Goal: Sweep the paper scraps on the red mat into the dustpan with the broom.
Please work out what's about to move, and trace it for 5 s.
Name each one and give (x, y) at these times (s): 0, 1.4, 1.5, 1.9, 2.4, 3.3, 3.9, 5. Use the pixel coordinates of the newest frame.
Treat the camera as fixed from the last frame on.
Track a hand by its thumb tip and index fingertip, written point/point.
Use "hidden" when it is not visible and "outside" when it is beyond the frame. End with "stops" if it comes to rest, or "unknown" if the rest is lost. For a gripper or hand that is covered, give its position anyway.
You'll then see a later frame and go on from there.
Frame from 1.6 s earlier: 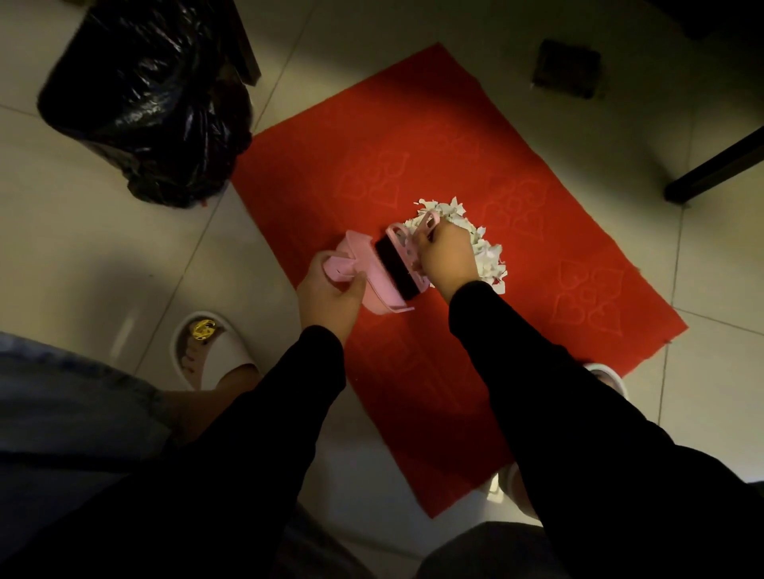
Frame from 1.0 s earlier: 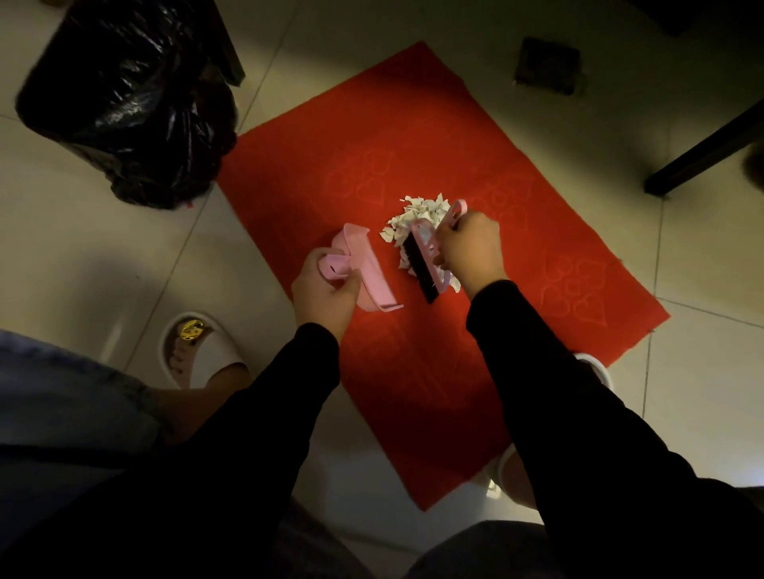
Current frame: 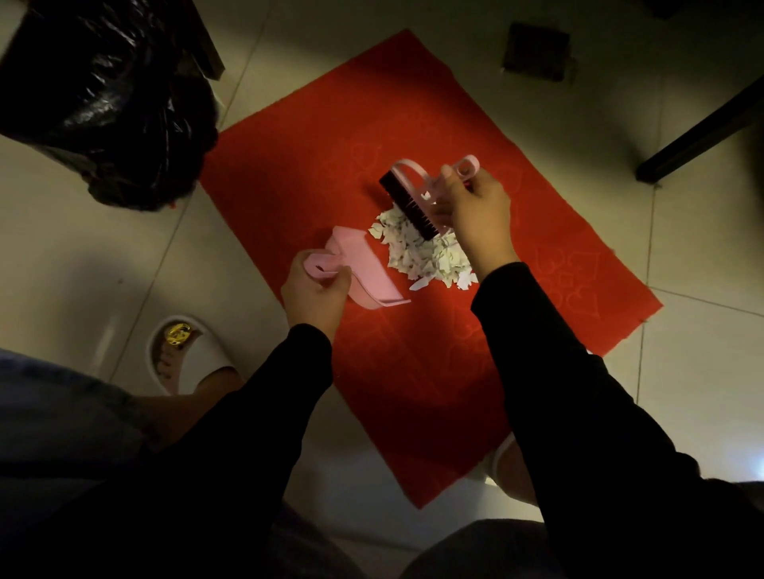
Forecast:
pink dustpan: (358, 269) (357, 253) (357, 251) (358, 251) (356, 250) (358, 250) (357, 251) (364, 250)
small pink hand broom with black bristles: (417, 197) (410, 195) (408, 199) (413, 189) (419, 191) (427, 202) (421, 194) (478, 221)
pile of white paper scraps: (424, 249) (409, 242) (408, 241) (413, 243) (413, 243) (412, 241) (410, 243) (420, 246)
left hand: (345, 268)/(331, 255) (344, 256)/(332, 244) (343, 255)/(331, 244) (344, 254)/(332, 244) (341, 256)/(331, 245) (342, 257)/(332, 243) (341, 256)/(330, 242) (346, 249)/(334, 233)
right hand: (445, 169)/(438, 180) (424, 195)/(421, 197) (424, 194)/(423, 201) (433, 182)/(436, 188) (434, 191)/(431, 194) (438, 205)/(440, 217) (435, 196)/(438, 209) (480, 215)/(490, 225)

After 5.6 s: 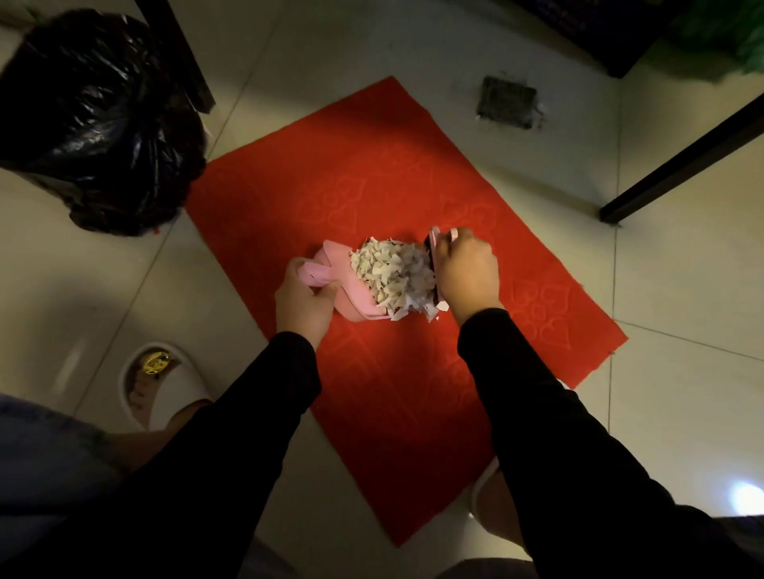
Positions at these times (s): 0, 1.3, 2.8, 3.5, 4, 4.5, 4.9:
small pink hand broom with black bristles: (437, 260) (425, 245) (416, 225) (380, 246) (384, 253) (392, 236) (399, 238)
left hand: (333, 281)/(320, 266) (328, 282)/(318, 269) (324, 290)/(313, 278) (314, 302)/(303, 285) (314, 301)/(301, 286) (321, 298)/(307, 283) (321, 296)/(308, 280)
right hand: (442, 228)/(448, 246) (443, 199)/(446, 222) (428, 230)/(431, 235) (409, 244)/(392, 240) (412, 253)/(394, 253) (409, 237)/(406, 238) (419, 241)/(413, 236)

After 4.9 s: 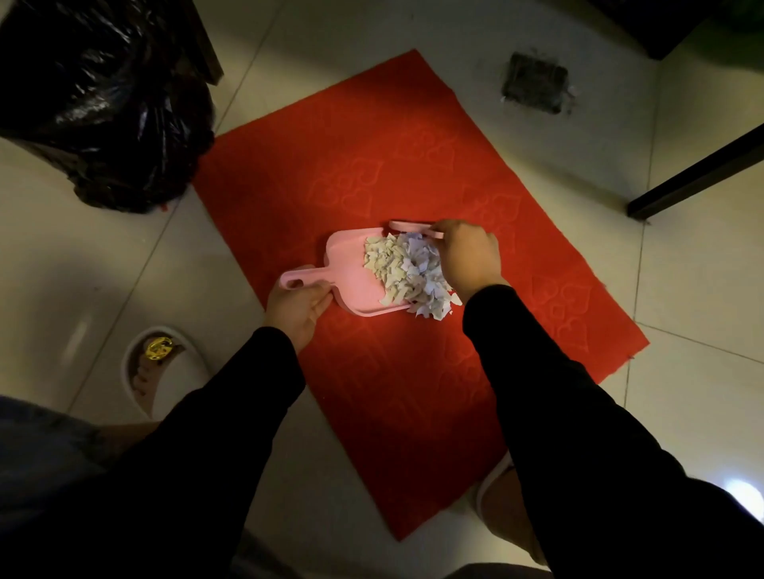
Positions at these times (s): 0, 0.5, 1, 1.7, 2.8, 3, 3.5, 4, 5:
pink dustpan: (357, 273) (360, 271) (361, 272) (366, 275) (368, 276) (370, 277) (373, 282) (376, 292) (385, 296)
small pink hand broom with black bristles: (415, 228) (429, 231) (452, 226) (432, 233) (387, 242) (405, 231) (445, 233) (436, 256) (448, 260)
pile of white paper scraps: (409, 273) (412, 273) (412, 273) (406, 271) (374, 276) (397, 285) (397, 285) (397, 285) (411, 300)
left hand: (330, 286)/(318, 270) (334, 282)/(324, 267) (335, 270)/(326, 268) (337, 292)/(342, 276) (344, 299)/(345, 284) (340, 297)/(343, 284) (335, 299)/(338, 287) (337, 311)/(342, 295) (348, 319)/(349, 298)
right hand: (436, 233)/(430, 226) (452, 220)/(448, 225) (471, 214)/(470, 223) (438, 230)/(438, 245) (399, 252)/(392, 238) (412, 232)/(413, 233) (461, 239)/(454, 228) (463, 255)/(448, 254) (453, 262)/(455, 265)

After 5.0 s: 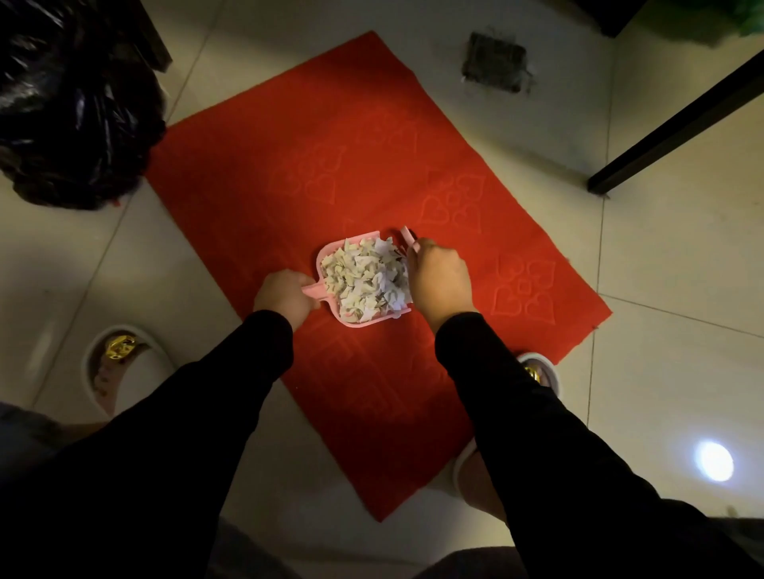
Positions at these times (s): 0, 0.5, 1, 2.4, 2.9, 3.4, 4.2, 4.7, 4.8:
pink dustpan: (353, 282) (361, 279) (362, 279) (348, 277) (332, 294) (322, 309) (322, 308) (331, 304) (331, 304)
small pink hand broom with black bristles: (411, 241) (398, 244) (391, 245) (410, 240) (424, 255) (404, 235) (408, 256) (456, 241) (447, 248)
pile of white paper scraps: (365, 278) (367, 278) (367, 277) (360, 277) (344, 296) (331, 311) (342, 306) stops
left hand: (316, 307)/(316, 287) (327, 304)/(331, 290) (331, 304)/(332, 284) (311, 303)/(308, 284) (291, 323)/(290, 304) (281, 336)/(279, 317) (282, 334)/(280, 315) (291, 327)/(291, 311) (292, 327)/(293, 314)
right hand: (415, 242)/(419, 246) (400, 244)/(406, 251) (398, 249)/(401, 250) (438, 215)/(430, 230) (448, 230)/(442, 245) (424, 248)/(411, 232) (427, 251)/(426, 260) (473, 246)/(467, 239) (467, 260)/(456, 251)

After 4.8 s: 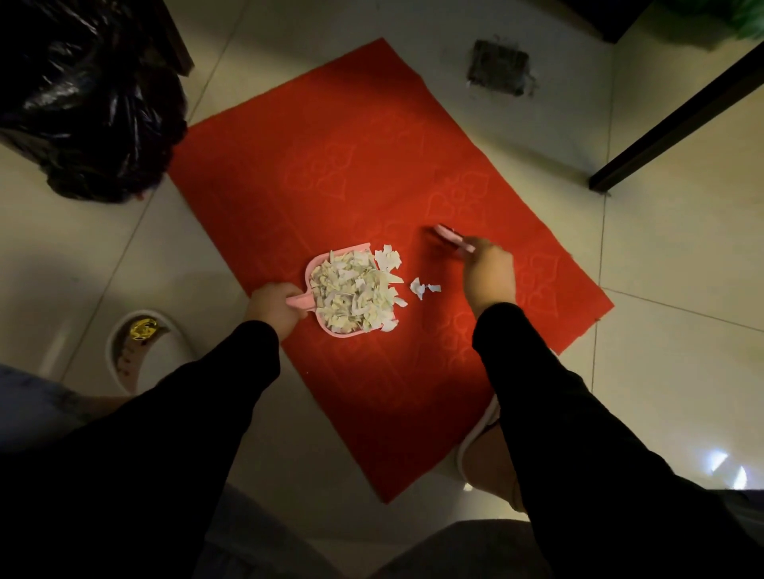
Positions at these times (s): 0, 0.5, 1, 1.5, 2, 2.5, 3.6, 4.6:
pink dustpan: (341, 293) (345, 293) (346, 293) (349, 293) (349, 293) (353, 290) (352, 274) (318, 317)
small pink hand broom with black bristles: (452, 239) (431, 231) (427, 246) (422, 252) (385, 259) (379, 262) (397, 251) (410, 270)
pile of white paper scraps: (353, 290) (353, 290) (353, 290) (361, 294) (353, 293) (355, 291) (358, 274) (325, 318)
left hand: (304, 314)/(305, 301) (308, 315)/(307, 299) (310, 317)/(308, 301) (314, 317)/(312, 301) (319, 316)/(316, 302) (325, 315)/(323, 302) (316, 300)/(312, 284) (273, 339)/(271, 319)
right hand: (471, 249)/(461, 242) (448, 229)/(443, 229) (456, 239)/(441, 237) (422, 246)/(430, 266) (388, 269)/(388, 262) (387, 267)/(386, 269) (417, 223)/(417, 247) (428, 244)/(426, 260)

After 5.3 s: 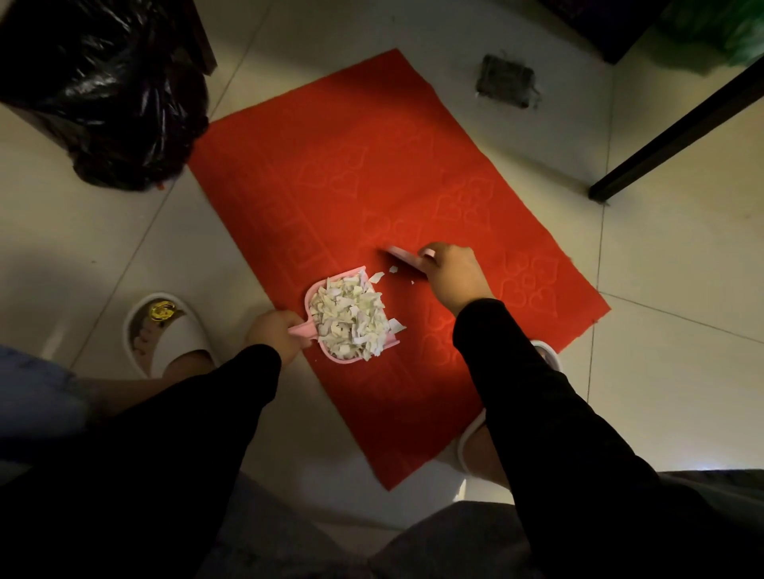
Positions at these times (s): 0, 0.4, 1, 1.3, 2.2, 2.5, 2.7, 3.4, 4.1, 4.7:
pink dustpan: (341, 316) (352, 309) (366, 298) stops
small pink hand broom with black bristles: (407, 258) (404, 266) (406, 269) (405, 269) (424, 272) (431, 255) (445, 268) (403, 263) (396, 264) (395, 264)
pile of white paper scraps: (351, 316) (361, 308) (373, 296) stops
left hand: (310, 344)/(304, 334) (323, 335)/(319, 325) (343, 325)/(335, 317) stops
right hand: (419, 252)/(424, 268) (417, 258)/(404, 270) (405, 253)/(420, 274) (422, 258)/(423, 274) (438, 242)/(440, 265) (453, 233)/(448, 248) (460, 231)/(462, 255) (403, 252)/(412, 268) (396, 255)/(409, 275) (398, 253)/(409, 274)

